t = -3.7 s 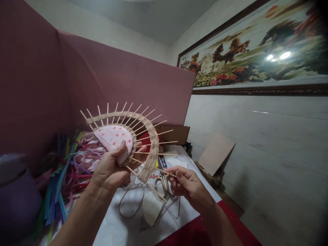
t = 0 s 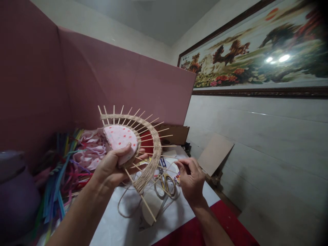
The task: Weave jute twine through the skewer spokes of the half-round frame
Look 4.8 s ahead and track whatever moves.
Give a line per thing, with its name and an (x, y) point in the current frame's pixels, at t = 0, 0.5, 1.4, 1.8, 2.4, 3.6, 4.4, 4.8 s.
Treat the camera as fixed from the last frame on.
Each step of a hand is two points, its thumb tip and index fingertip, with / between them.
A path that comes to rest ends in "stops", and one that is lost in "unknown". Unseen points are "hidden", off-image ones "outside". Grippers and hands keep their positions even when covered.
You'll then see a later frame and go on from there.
half-round skewer frame with pink dotted center: (134, 141) (142, 146) (139, 145) (140, 144) (145, 150) stops
jute twine strand: (168, 171) (169, 173) (169, 167) (171, 165) (172, 160) (177, 159) (177, 154) (178, 153)
left hand: (132, 148)/(138, 147) (139, 152)/(144, 152) (134, 149)/(139, 149) (136, 151)/(139, 151) (141, 154)/(145, 154) (140, 154)/(144, 158) stops
right hand: (177, 163)/(178, 164) (171, 160)/(171, 162) (178, 160)/(179, 163) (182, 156)/(181, 158) (179, 152)/(179, 154) (186, 146)/(185, 148) stops

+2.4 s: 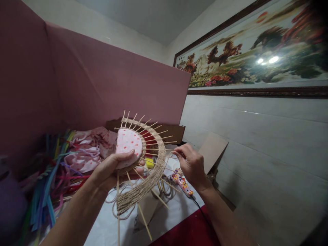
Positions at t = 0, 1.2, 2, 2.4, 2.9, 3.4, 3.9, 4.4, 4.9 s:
half-round skewer frame with pink dotted center: (140, 150) (141, 150) (143, 152) (142, 151) (147, 154) (149, 156) (142, 151) (139, 143) (139, 144)
jute twine strand: (168, 161) (173, 159) (173, 153) (174, 153) (176, 152) (174, 149) (181, 151) (169, 184) (169, 184)
left hand: (136, 155)/(140, 155) (135, 155)/(139, 159) (136, 156)/(140, 160) (134, 155)/(138, 159) (138, 161)/(146, 161) (140, 162)/(146, 164) (134, 153)/(140, 155) (136, 149)/(143, 144) (157, 160)/(163, 159)
right hand: (175, 151)/(175, 153) (182, 145)/(181, 148) (180, 142)/(181, 145) (182, 143)/(181, 146) (180, 139)/(180, 141) (175, 137)/(175, 140) (191, 132)/(184, 132) (145, 208)/(149, 178) (160, 169)/(158, 163)

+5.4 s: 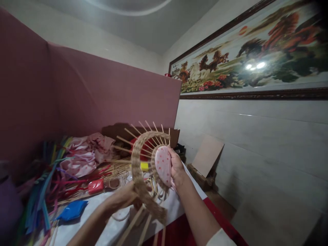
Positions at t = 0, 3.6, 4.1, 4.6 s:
half-round skewer frame with pink dotted center: (155, 167) (134, 214) stops
jute twine strand: (149, 186) hidden hidden (123, 182)
right hand: (167, 146)/(165, 150) (143, 180)/(142, 186) stops

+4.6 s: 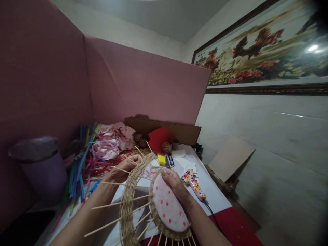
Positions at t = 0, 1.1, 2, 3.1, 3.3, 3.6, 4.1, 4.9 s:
half-round skewer frame with pink dotted center: (154, 202) (156, 200) (156, 199) (158, 199) (159, 199) (160, 197) (163, 190) (167, 183)
jute twine strand: (143, 171) (144, 172) (140, 184) (129, 188) (129, 188) (129, 188) (135, 183) (137, 192)
left hand: (143, 167)/(140, 164) (142, 166)/(142, 162) (136, 170)/(134, 171) (137, 178)/(133, 177) unknown

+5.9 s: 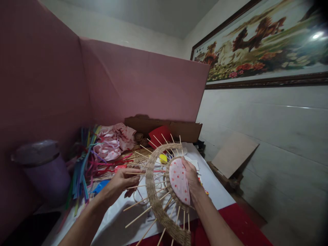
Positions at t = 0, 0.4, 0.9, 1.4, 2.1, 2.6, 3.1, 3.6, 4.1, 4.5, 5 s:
half-round skewer frame with pink dotted center: (169, 182) (170, 183) (170, 181) (171, 180) (172, 177) (173, 177) (173, 176) (175, 173) stops
jute twine strand: (138, 193) (139, 188) (138, 187) (140, 183) (140, 186) (136, 192) (139, 192) (140, 188) (143, 187) (145, 185) (149, 184)
left hand: (143, 178)/(147, 172) (142, 175)/(146, 170) (140, 174)/(145, 174) (141, 170)/(139, 174) (141, 175)/(144, 176) (135, 165)/(144, 177) (129, 162)/(152, 177) (135, 163)/(149, 176) unknown
right hand: (182, 158)/(179, 162) (182, 159)/(179, 162) (184, 157)/(180, 161) (186, 157)/(183, 162) (187, 157)/(185, 162) (188, 157)/(185, 160) (189, 157)/(183, 159) (192, 157)/(189, 161) (194, 157)/(192, 162) stops

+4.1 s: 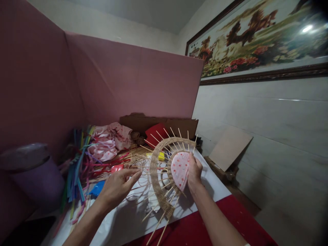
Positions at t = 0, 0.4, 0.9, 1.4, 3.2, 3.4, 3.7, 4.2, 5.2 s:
half-round skewer frame with pink dotted center: (171, 168) (171, 168) (172, 168) (172, 168) (175, 165) (174, 164) (174, 164) (173, 164) (177, 162)
jute twine strand: (140, 185) (142, 184) (146, 183) (147, 182) (144, 187) (147, 186) (148, 182) (151, 185) (151, 175)
right hand: (191, 153)/(188, 158) (191, 153)/(189, 160) (191, 153)/(188, 159) (190, 154)/(188, 159) (193, 155)/(189, 158) (194, 154)/(190, 158) (195, 154)/(191, 158) (194, 154)/(191, 159) (198, 154)/(194, 157)

